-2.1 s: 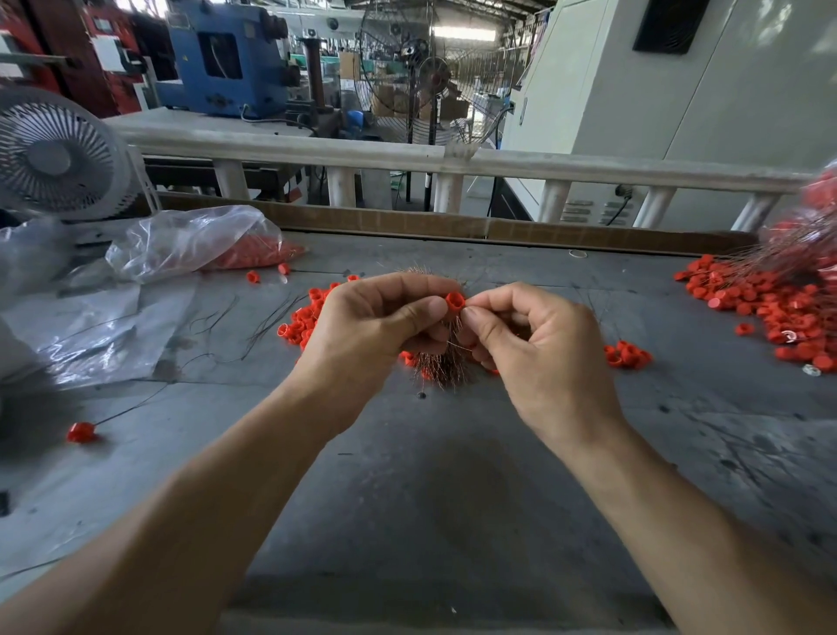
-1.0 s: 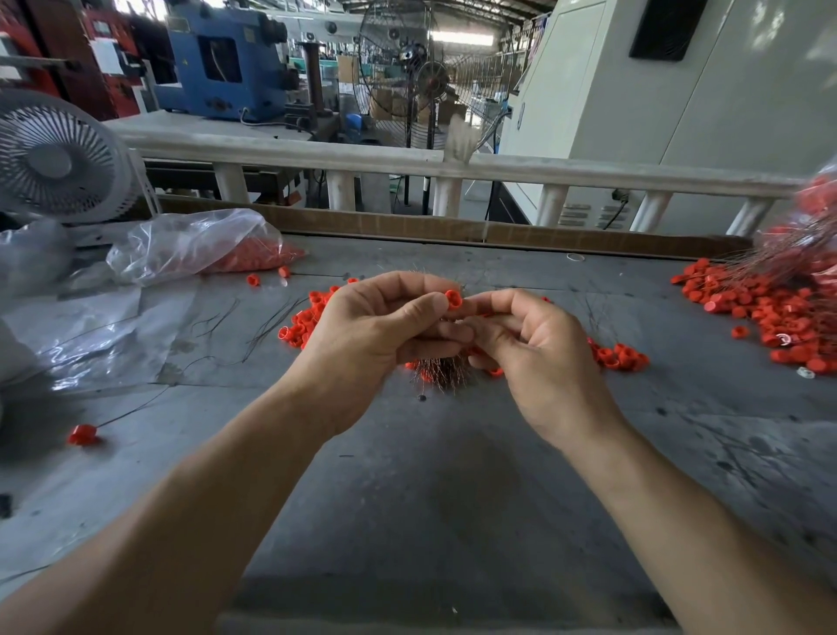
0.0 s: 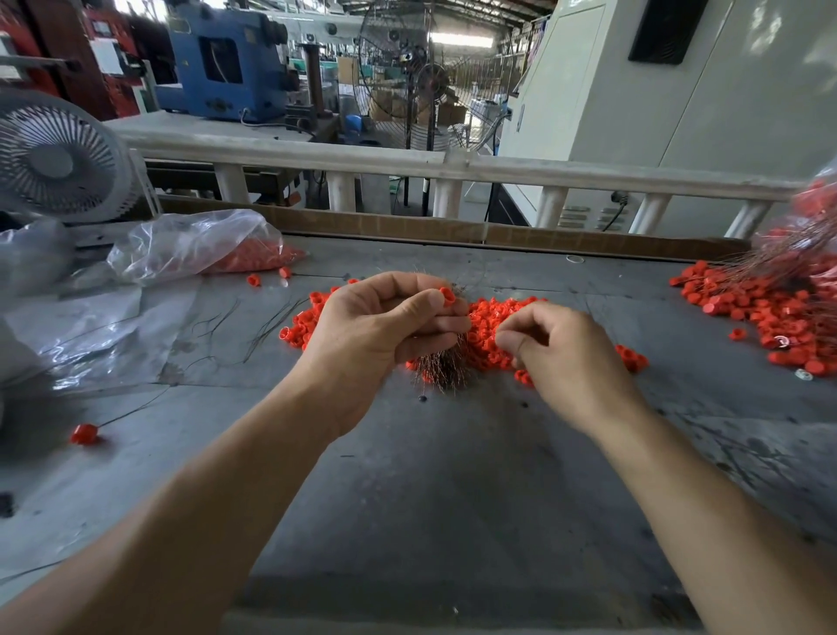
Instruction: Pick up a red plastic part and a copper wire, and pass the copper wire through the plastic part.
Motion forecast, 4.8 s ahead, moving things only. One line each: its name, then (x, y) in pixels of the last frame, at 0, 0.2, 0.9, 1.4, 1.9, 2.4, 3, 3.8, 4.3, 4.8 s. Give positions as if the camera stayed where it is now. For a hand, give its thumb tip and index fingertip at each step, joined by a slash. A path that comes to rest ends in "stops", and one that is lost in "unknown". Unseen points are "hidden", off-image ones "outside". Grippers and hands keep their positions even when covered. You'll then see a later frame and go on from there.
red plastic cap: (447, 296) (450, 301) (459, 307) (461, 308) (461, 309) (459, 304) (461, 312) (453, 326) (456, 332) (477, 319)
thin copper wire: hidden hidden hidden hidden hidden hidden hidden (412, 257) (405, 306) hidden
left hand: (436, 298)/(444, 293) (439, 301)/(448, 297) (449, 309)/(459, 303) (452, 311)/(463, 306) (452, 311)/(459, 306) (452, 314)/(457, 303) (441, 309)/(456, 315) (438, 286)/(452, 297) (373, 286)/(393, 309) (373, 266)/(391, 304)
right hand: (499, 335)/(500, 341) (492, 308)/(489, 307) (481, 309)/(476, 301) (475, 313)/(467, 306) (473, 312)/(468, 306) (468, 315)/(464, 301) (468, 315)/(471, 312) (446, 329)/(457, 310) (458, 341)/(446, 325) (483, 327)/(479, 311)

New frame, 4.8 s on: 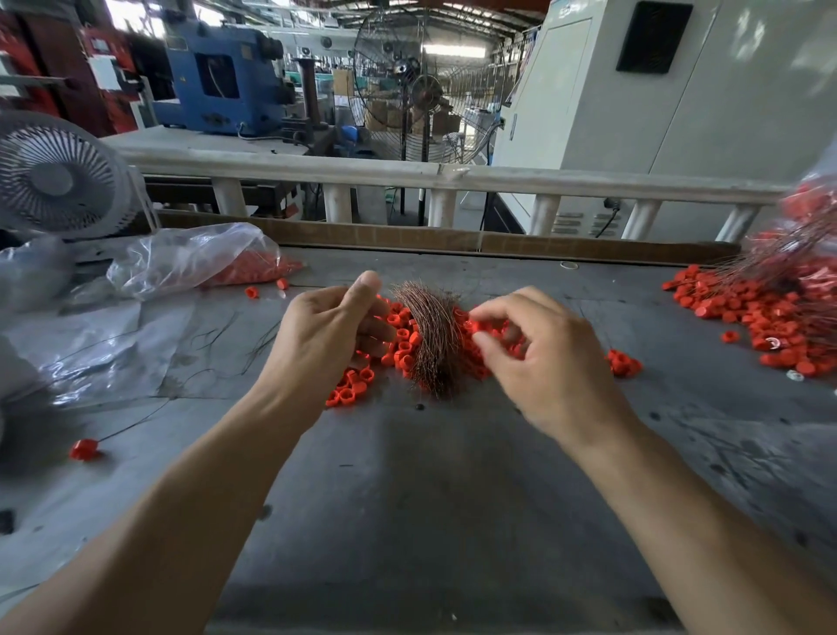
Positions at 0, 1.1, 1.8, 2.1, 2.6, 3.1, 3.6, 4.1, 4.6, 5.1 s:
red plastic cap: (472, 326) hidden (619, 384) stops
red plastic cap: hidden hidden hidden hidden hidden hidden hidden hidden (414, 302) (436, 310)
thin copper wire: hidden hidden hidden hidden (441, 334) (448, 313) (522, 301) (494, 401) (455, 315) (449, 323)
left hand: (369, 276)/(388, 313) (375, 342)/(372, 356) (385, 400)/(371, 390) (393, 387)/(374, 385) (446, 353)/(446, 346) (445, 314)/(438, 314) (385, 375)/(382, 372) (392, 378)/(390, 376) (416, 322)/(418, 296) (437, 332)/(439, 301)
right hand: (479, 334)/(474, 319) (531, 331)/(526, 331) (448, 364)/(452, 364) (443, 372)/(446, 359) (443, 332)/(449, 331) (444, 323)/(443, 329) (537, 272)/(523, 278) (491, 310)/(476, 306) (473, 321)/(455, 313) (457, 331)/(449, 328)

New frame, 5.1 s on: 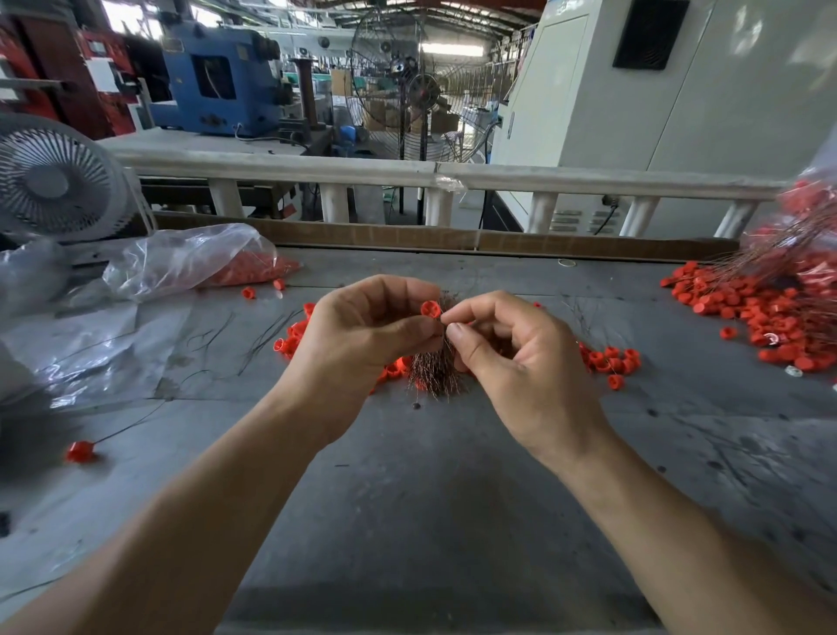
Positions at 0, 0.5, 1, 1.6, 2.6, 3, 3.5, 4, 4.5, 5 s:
red plastic cap: (430, 309) (436, 318) (438, 307) (444, 307) (438, 310) (434, 304) (427, 308) (432, 316) (437, 319) (443, 322)
small red plastic insert: hidden hidden hidden hidden hidden hidden hidden hidden (512, 377) (472, 320)
left hand: (431, 331)/(433, 300) (442, 338)/(452, 305) (431, 322)/(442, 295) (433, 318)/(443, 297) (429, 323)/(447, 304) (425, 315)/(439, 300) (423, 317)/(429, 306) (428, 323)/(432, 314) (434, 326)/(437, 316) (441, 329)/(443, 321)
right hand: (451, 330)/(443, 326) (455, 323)/(447, 318) (457, 322)/(449, 317) (460, 322)/(452, 321) (467, 321)/(452, 324) (467, 326)/(451, 314) (502, 319)/(494, 319) (513, 380)/(523, 378) (508, 382)/(520, 377) (470, 336)/(479, 322)

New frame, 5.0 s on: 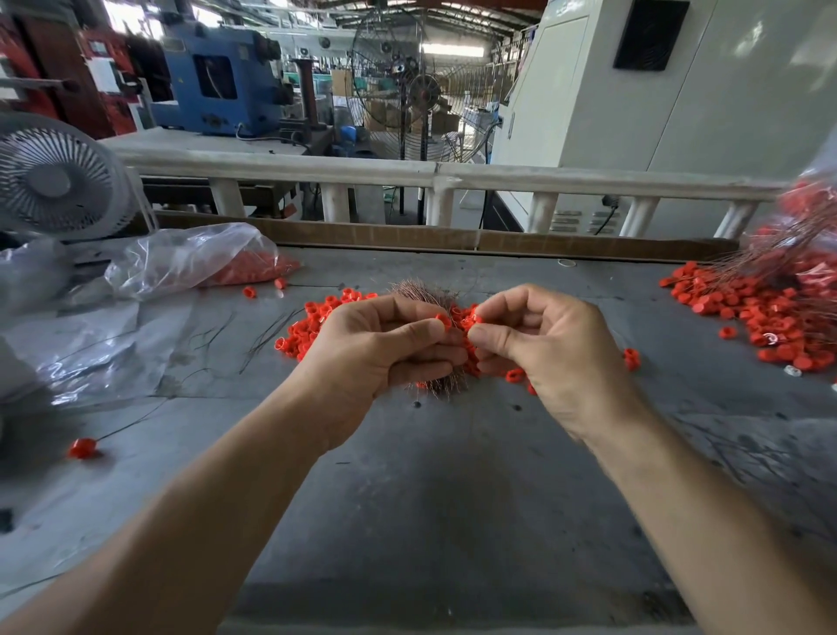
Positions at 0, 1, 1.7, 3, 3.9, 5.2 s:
red plastic cap: (443, 321) (450, 327) (457, 322) (459, 321) (455, 337) hidden
thin copper wire: hidden hidden hidden (398, 262) (409, 339) hidden
small red plastic insert: (472, 319) (455, 328) hidden hidden hidden hidden
left hand: (441, 328)/(443, 320) (450, 337)/(452, 331) (437, 323)/(458, 332) (435, 326)/(447, 326) (382, 293)/(402, 304) (378, 311)/(393, 317)
right hand: (470, 335)/(479, 321) (459, 338)/(454, 328) (454, 327)/(459, 322) (456, 328)/(447, 310) (452, 346)/(445, 328) (607, 351)/(622, 360)

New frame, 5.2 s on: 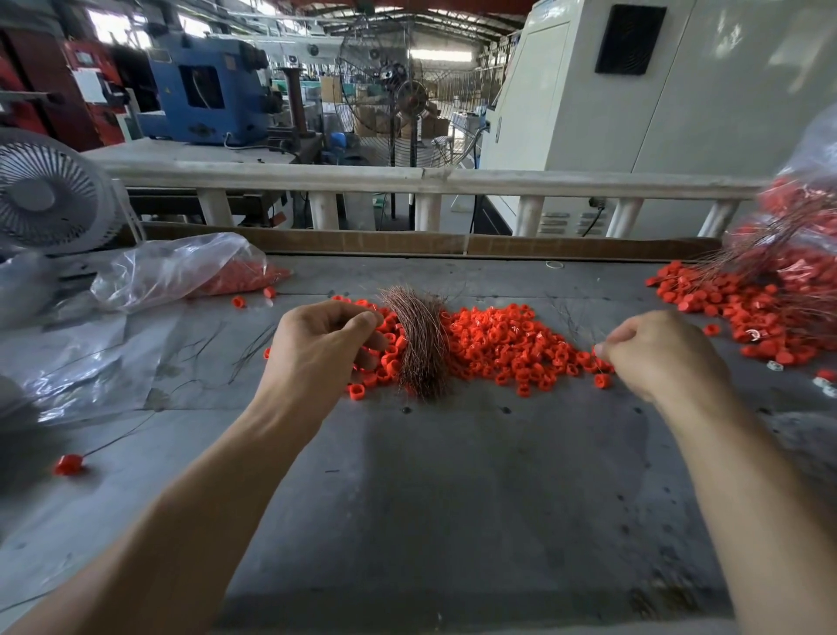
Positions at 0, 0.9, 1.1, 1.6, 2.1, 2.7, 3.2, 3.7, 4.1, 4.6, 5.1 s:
red plastic cap: hidden hidden hidden hidden hidden (402, 322) (410, 319) (417, 318) (426, 324) stops
thin copper wire: hidden hidden hidden hidden (411, 352) (510, 288) (442, 319) (436, 323) (439, 328) stops
left hand: (366, 317)/(381, 323) (362, 329)/(371, 336) (360, 348)/(370, 349) (364, 382)/(355, 381) (366, 393)/(356, 390) (404, 341)/(402, 316) (413, 339)/(413, 306) (412, 329)/(432, 305) (416, 334)/(437, 314) stops
right hand: (594, 351)/(609, 360) (565, 337)/(563, 339) (497, 346)/(493, 345) (414, 381)/(413, 353) (418, 352)/(420, 350) (519, 286)/(508, 273) (454, 320)/(451, 324) (448, 327)/(440, 327) (444, 330)/(438, 336) stops

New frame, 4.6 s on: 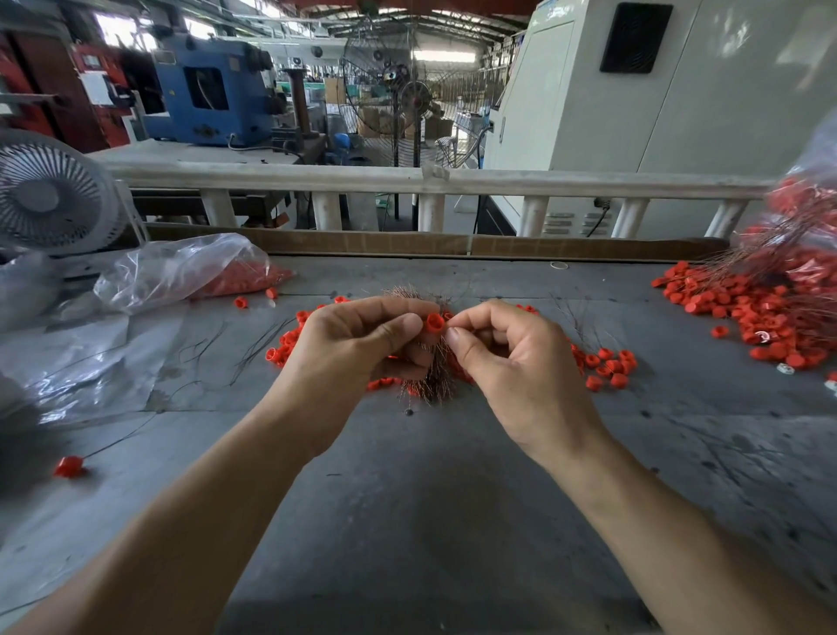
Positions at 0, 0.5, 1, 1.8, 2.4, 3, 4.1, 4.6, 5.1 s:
left hand: (413, 326)/(435, 314) (415, 331)/(436, 315) (417, 332)/(439, 315) (419, 332)/(434, 324) (417, 327)/(426, 321) (420, 329)/(428, 323) (433, 336)/(445, 332) (430, 339)/(437, 335) (430, 332)/(435, 331)
right hand: (449, 331)/(445, 339) (448, 331)/(445, 338) (448, 328)/(445, 340) (445, 352)/(425, 337) (499, 373)/(510, 378) (500, 372)/(503, 370) (445, 339)/(443, 331) (447, 342)/(441, 331) (444, 337)/(437, 326)

